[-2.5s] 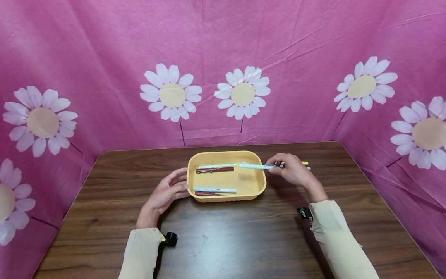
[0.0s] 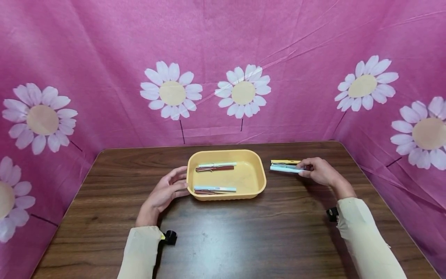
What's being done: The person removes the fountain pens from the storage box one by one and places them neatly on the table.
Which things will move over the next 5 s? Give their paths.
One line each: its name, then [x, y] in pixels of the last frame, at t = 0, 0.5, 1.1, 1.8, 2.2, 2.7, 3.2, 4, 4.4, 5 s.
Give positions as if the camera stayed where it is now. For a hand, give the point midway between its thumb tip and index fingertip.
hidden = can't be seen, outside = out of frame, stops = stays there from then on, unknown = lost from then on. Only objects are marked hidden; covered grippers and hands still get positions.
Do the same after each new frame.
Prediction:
right hand: [304, 173] [305, 173] [305, 172] [304, 171] [300, 166] [291, 165] [282, 162] [262, 163] [253, 166] [239, 172]

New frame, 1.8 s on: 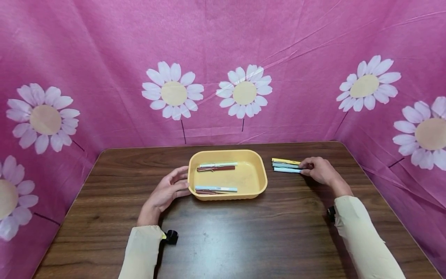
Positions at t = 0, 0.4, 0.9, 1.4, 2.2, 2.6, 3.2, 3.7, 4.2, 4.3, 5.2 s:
right hand: [306, 171] [301, 166] [293, 165] [283, 163] [264, 163] [254, 166] [240, 172] [231, 175] [224, 181] [224, 181] [224, 193]

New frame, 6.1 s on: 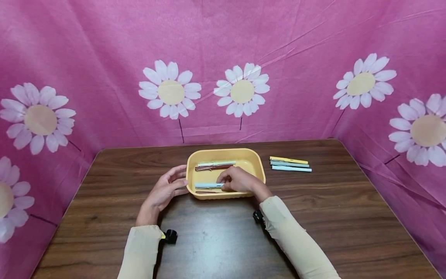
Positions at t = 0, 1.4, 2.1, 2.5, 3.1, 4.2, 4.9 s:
light blue fountain pen: [214, 185] [229, 171] [242, 166] [249, 166] [256, 166] [263, 166] [264, 166]
right hand: [223, 189] [241, 173] [255, 169] [262, 168] [269, 169] [276, 170] [277, 170]

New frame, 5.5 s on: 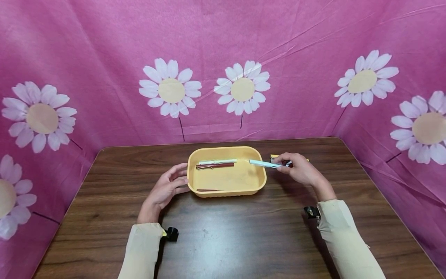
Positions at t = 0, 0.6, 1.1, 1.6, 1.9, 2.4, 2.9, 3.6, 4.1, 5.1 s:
light blue fountain pen: [268, 164] [273, 165] [280, 165] [284, 166] [287, 168] [290, 170] [292, 171] [292, 170] [297, 173] [297, 173]
right hand: [282, 167] [288, 168] [293, 168] [298, 169] [300, 171] [303, 172] [303, 172] [305, 172] [302, 169] [267, 160]

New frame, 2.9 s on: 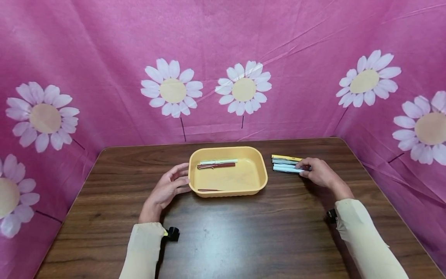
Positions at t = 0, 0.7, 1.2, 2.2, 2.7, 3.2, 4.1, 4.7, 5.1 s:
reddish-brown fountain pen: [212, 190] [212, 190] [212, 190] [212, 190] [212, 190] [212, 190] [214, 190] [215, 184] [217, 179]
right hand: [304, 172] [306, 172] [304, 170] [268, 160] [243, 170] [228, 180] [230, 190] [228, 189] [228, 181]

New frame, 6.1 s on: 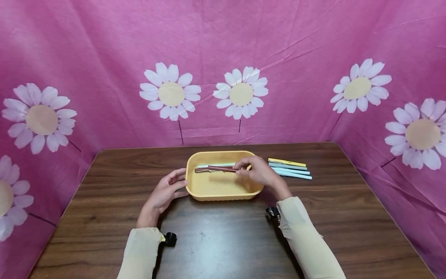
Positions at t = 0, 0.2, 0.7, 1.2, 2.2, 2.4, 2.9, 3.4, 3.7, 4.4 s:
reddish-brown fountain pen: [226, 169] [229, 167] [240, 166] [253, 165] [269, 169] [271, 168] [281, 170] [287, 176] stops
right hand: [240, 172] [243, 172] [256, 170] [269, 169] [286, 173] [288, 173] [297, 175] [302, 179] stops

